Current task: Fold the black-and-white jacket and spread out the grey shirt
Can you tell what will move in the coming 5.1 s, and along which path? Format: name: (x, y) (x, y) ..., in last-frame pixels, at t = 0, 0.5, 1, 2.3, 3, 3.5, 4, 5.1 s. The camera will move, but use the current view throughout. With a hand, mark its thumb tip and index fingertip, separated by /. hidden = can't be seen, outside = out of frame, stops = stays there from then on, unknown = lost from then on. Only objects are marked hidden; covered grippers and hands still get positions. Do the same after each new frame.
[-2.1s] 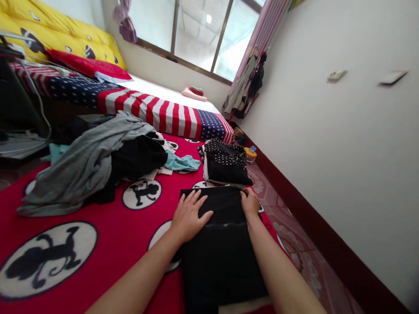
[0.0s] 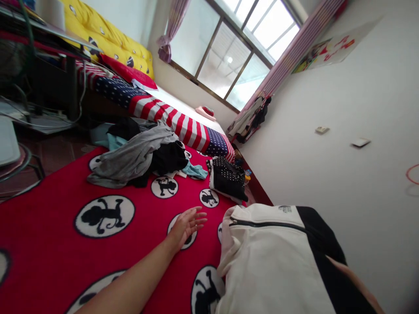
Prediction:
grey shirt: (134, 155) (134, 155) (134, 155) (134, 155) (134, 155) (145, 153) (161, 182) (177, 210)

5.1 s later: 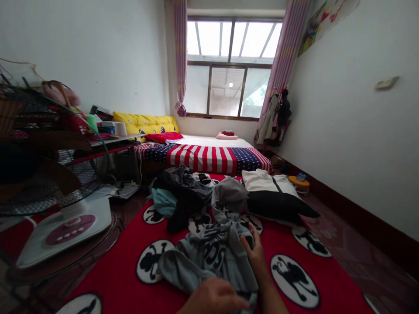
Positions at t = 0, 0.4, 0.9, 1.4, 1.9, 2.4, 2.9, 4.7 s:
grey shirt: (213, 247) (223, 259) (223, 248) (278, 233) (267, 270) (268, 271) (237, 280) (213, 284)
left hand: (229, 300)/(236, 286) (200, 261)/(204, 251) (195, 257)/(196, 259) (168, 236)/(172, 230) (200, 257)/(199, 237) (222, 243)/(230, 236) (167, 218)/(167, 211) outside/(186, 297)
right hand: (244, 236)/(248, 224) (258, 245)/(260, 234) (208, 293)/(200, 268) (303, 219)/(284, 212) (308, 296)/(312, 288) (278, 295)/(287, 285) (296, 311)/(292, 306) (240, 239)/(235, 230)

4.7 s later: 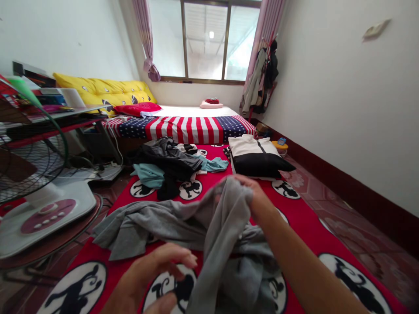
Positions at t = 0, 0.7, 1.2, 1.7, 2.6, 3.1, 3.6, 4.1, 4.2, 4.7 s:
grey shirt: (203, 231) (191, 216) (195, 224) (198, 219) (212, 216) (227, 202) stops
black garment: (172, 174) (172, 174) (172, 174) (172, 174) (172, 174) (189, 143) (184, 155) (182, 158) (183, 154) (176, 156)
left hand: (174, 276)/(182, 246) (207, 246)/(210, 226) (163, 263)/(165, 270) (154, 210)/(158, 209) (165, 182)/(187, 163) (190, 132)/(189, 128) (209, 173)/(210, 166) (181, 174)/(185, 167) (185, 160)/(188, 157) (210, 189)/(210, 183)
right hand: (229, 194)/(223, 187) (226, 253)/(218, 249) (234, 229)/(229, 227) (245, 220)/(242, 214) (259, 221)/(257, 217) unknown

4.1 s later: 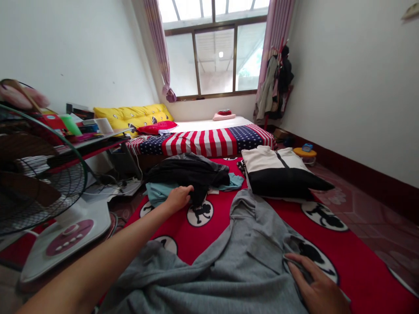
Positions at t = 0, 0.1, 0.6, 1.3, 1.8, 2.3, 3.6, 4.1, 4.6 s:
grey shirt: (229, 266) (229, 266) (229, 266) (205, 313) outside hidden (166, 297) (179, 301) (188, 305)
black garment: (190, 177) (191, 172) (182, 174) stops
left hand: (190, 194)/(194, 186) (194, 179)/(198, 175) (222, 214)/(223, 205) (159, 279)/(166, 278) outside outside (131, 296)/(145, 291) (107, 291)/(116, 295) outside
right hand: (290, 263)/(287, 257) (290, 263)/(287, 256) (291, 262)/(287, 256) (268, 249)/(263, 246) (249, 237)/(235, 212) (260, 243)/(257, 246) outside (344, 300)/(352, 312) outside

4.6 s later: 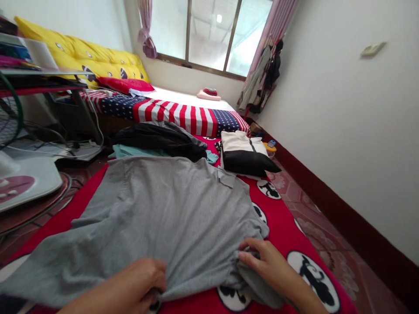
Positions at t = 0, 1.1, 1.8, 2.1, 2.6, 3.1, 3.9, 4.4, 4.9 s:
grey shirt: (167, 227) (165, 213) (164, 214) (164, 216) (162, 218) (160, 220) (165, 219) (166, 222) (169, 222)
left hand: (150, 294)/(158, 305) (207, 208)/(209, 194) (206, 208)/(209, 197) (206, 208)/(209, 197) (206, 208)/(209, 197) (206, 208)/(209, 196) (209, 209)/(208, 194) (209, 205)/(206, 189) (208, 207)/(206, 191)
right hand: (240, 253)/(238, 253) (241, 182)/(241, 184) (237, 179)/(237, 183) (233, 184)/(236, 183) (261, 159)/(266, 166) (241, 178)/(245, 178) (239, 180)/(242, 176) (248, 184)/(252, 184) (249, 227)/(250, 226)

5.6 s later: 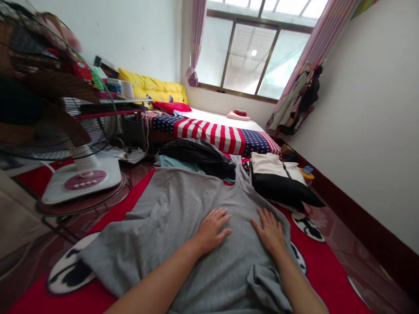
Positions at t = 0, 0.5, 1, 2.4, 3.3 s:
grey shirt: (200, 237) (206, 238) (207, 240) (198, 244) (191, 235)
left hand: (230, 232)/(232, 217) (139, 215)/(139, 205) (153, 221)/(148, 219) (175, 181)/(175, 173) (199, 220)/(199, 204)
right hand: (252, 220)/(256, 209) (258, 221)/(262, 210) (258, 220)/(262, 210) (257, 219)/(261, 211) (293, 257)/(286, 253)

